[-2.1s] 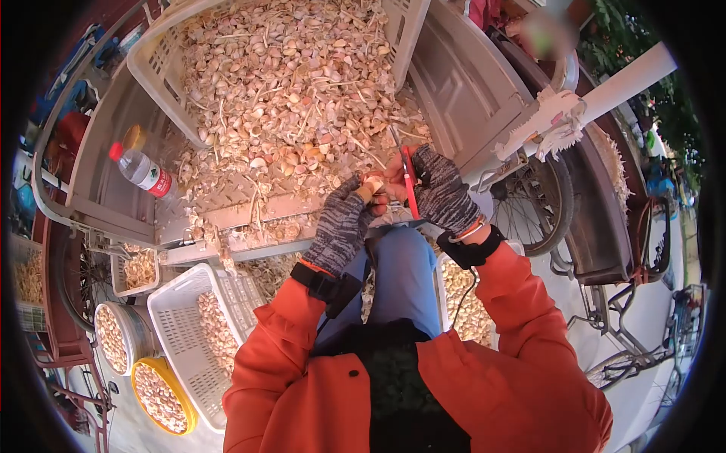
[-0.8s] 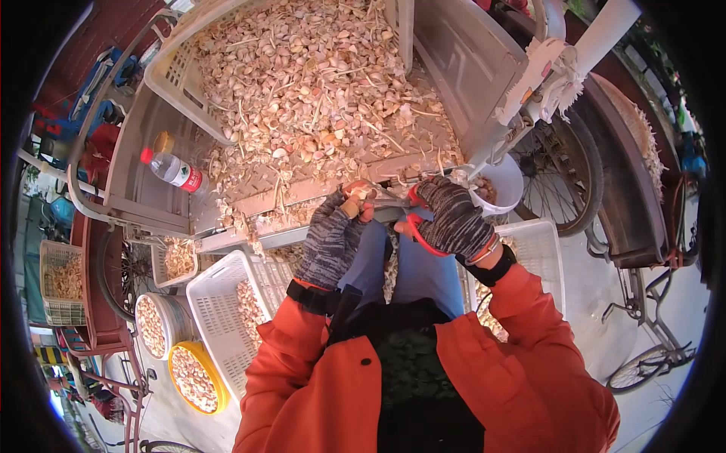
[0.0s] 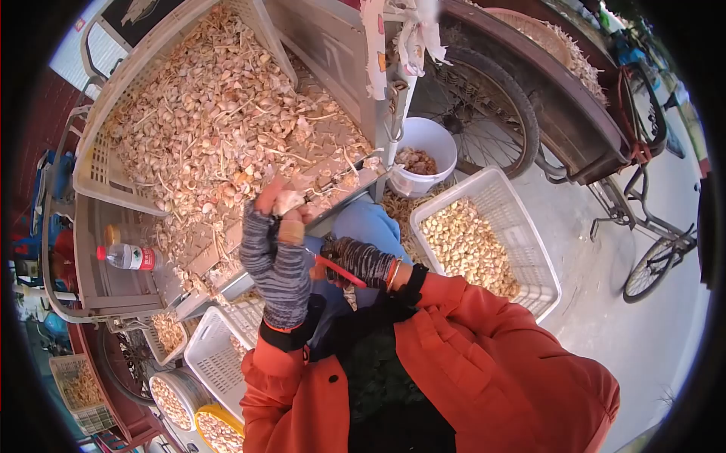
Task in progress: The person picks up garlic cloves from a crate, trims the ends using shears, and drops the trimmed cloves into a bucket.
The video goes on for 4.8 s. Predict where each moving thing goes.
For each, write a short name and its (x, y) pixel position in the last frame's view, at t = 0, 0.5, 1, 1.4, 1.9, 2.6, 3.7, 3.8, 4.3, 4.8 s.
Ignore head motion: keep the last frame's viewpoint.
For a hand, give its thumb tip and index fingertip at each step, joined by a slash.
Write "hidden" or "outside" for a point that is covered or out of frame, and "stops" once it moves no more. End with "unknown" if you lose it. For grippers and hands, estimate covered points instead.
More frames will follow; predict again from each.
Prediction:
red-handled shears: (326, 263) (328, 158) (318, 145) (291, 159) (293, 196) (272, 138) (303, 111) (292, 101) (288, 107) (270, 124)
handful of garlic cloves: hidden hidden (270, 136) (268, 171) (258, 202) (265, 183) (272, 174) (269, 163) (255, 171) (261, 160)
left hand: (297, 213)/(284, 184) (251, 176)/(251, 164) (279, 140)/(273, 131) (267, 175)/(267, 165) (254, 202)/(250, 190) (261, 187)/(263, 179) (262, 171)/(269, 163) (266, 161)/(270, 152) (249, 164)/(257, 157) (257, 155)/(262, 149)
right hand: (321, 268)/(328, 278) (316, 168)/(324, 164) (314, 147)/(318, 140) (278, 173)/(281, 158) (295, 215)/(304, 191) (279, 144)/(274, 128) (304, 111)/(308, 99) (290, 104)/(297, 95) (288, 112)/(293, 102) (285, 137)/(275, 115)

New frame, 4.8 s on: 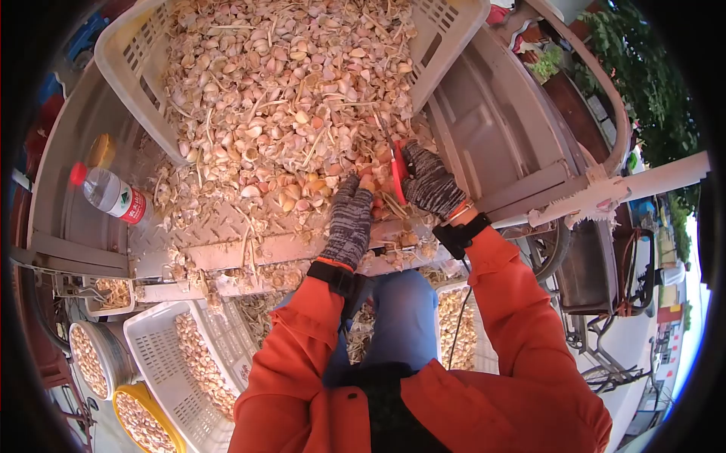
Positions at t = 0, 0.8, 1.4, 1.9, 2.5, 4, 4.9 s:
red-handled shears: (394, 152) (434, 204) (402, 176) (401, 153) (390, 166) (364, 224) (309, 194)
handful of garlic cloves: (368, 188) (381, 194) (389, 205) (361, 205) (271, 295) hidden hidden
left hand: (370, 181)/(372, 174) (381, 186)/(384, 183) (392, 201)/(396, 200) (351, 191)/(362, 188) (257, 293)/(265, 276) (506, 321)/(540, 293) (295, 209)/(291, 203)
right hand: (403, 178)/(404, 146) (408, 214)/(421, 204) (398, 202)/(407, 188) (410, 161)/(410, 148) (389, 186)/(389, 164) (372, 222)/(369, 211) (318, 200)/(317, 183)

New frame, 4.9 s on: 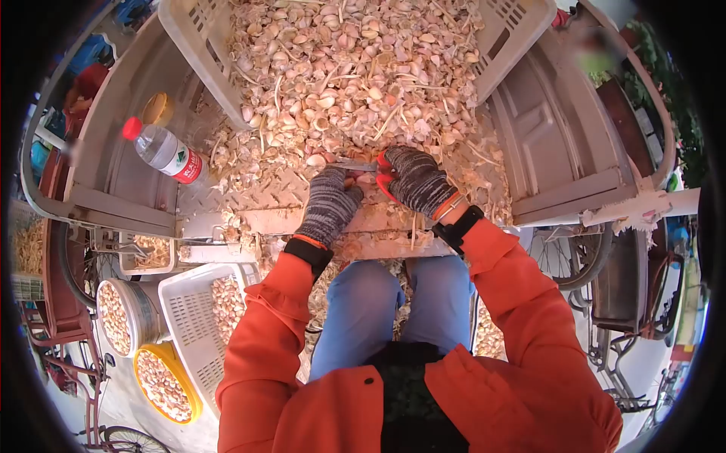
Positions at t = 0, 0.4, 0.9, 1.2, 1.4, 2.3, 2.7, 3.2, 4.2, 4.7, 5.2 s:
red-handled shears: (378, 169) (387, 153) (411, 146) (361, 144) (361, 168) (423, 248) (421, 248) (422, 246) (355, 151) (224, 311) (271, 283)
handful of garlic cloves: (351, 181) (312, 206) (326, 194) (334, 187) (331, 191) (369, 252) (370, 246) (374, 250) (337, 201) (229, 349) hidden
left hand: (362, 182)/(358, 175) (303, 189)/(309, 187) (348, 171)/(343, 154) (321, 166)/(337, 169) (316, 172)/(332, 177) (365, 249)/(367, 234) (371, 244)/(376, 234) (369, 244)/(375, 232) (325, 195)/(333, 184) (220, 350)/(225, 335) (215, 321)/(206, 306)
right hand: (386, 176)/(386, 159) (389, 165)/(390, 151) (411, 157)/(419, 141) (370, 163)/(372, 143) (368, 176)/(366, 159) (417, 281)/(433, 244) (415, 280)/(431, 242) (422, 258)/(432, 240) (359, 172)/(364, 145) (230, 319)/(230, 303) (274, 297)/(274, 282)

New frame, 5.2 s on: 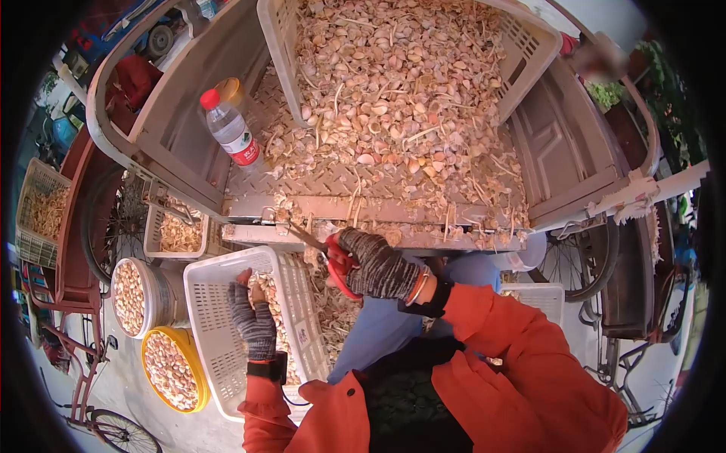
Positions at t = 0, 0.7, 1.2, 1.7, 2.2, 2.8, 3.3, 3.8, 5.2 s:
red-handled shears: (327, 250) (440, 175) (460, 200) (461, 233) (448, 231) (428, 177) (423, 184) (421, 209) (381, 163)
handful of garlic cloves: hidden hidden (409, 179) (425, 206) (415, 205) (391, 184) (374, 169) (383, 188) hidden
left hand: (258, 289)/(251, 275) (385, 166)/(384, 142) (412, 189)/(414, 176) (435, 216)/(424, 207) (420, 213)/(415, 203) (358, 169)/(357, 154) (370, 165)/(376, 161) (375, 184)/(382, 179) (368, 175)/(367, 166)
right hand: (330, 261)/(328, 252) (451, 195)/(452, 178) (464, 223)/(470, 198) (460, 248)/(469, 235) (446, 238)/(454, 225) (428, 182)/(436, 177) (423, 198)/(430, 186) (423, 215)/(427, 203) (386, 169)/(391, 158)

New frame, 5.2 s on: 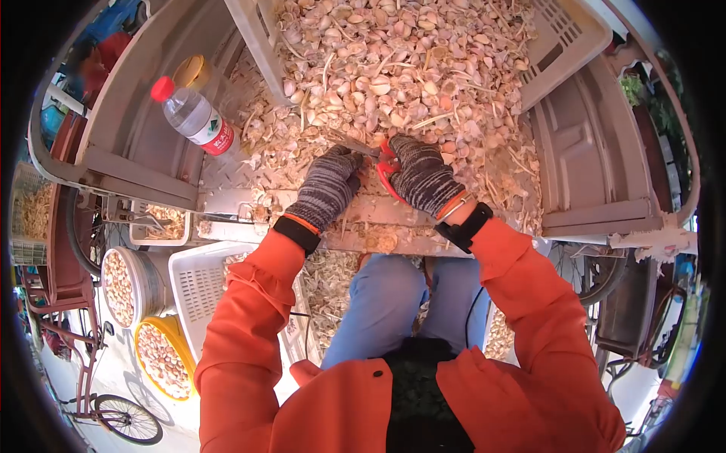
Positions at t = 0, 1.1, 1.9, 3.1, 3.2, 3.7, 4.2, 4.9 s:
red-handled shears: (378, 155) (379, 171) (390, 150) (439, 142) (432, 141) (465, 153) (469, 211) (486, 203)
pinkish garlic clove: hidden hidden hidden (397, 148) (395, 147) (419, 152) (449, 229) hidden
left hand: (361, 169)/(360, 157) (341, 181)/(358, 189) (283, 236)/(296, 218) (392, 161)/(385, 147) (390, 161)/(385, 145) (420, 167)/(414, 153) (449, 232)/(448, 228) (253, 300)/(242, 289)
right hand: (384, 164)/(390, 149) (385, 193)/(388, 169) (390, 164)/(394, 137) (439, 155)/(444, 143) (433, 151)/(439, 141) (457, 163)/(460, 158) (461, 225)/(464, 213) (491, 213)/(494, 198)

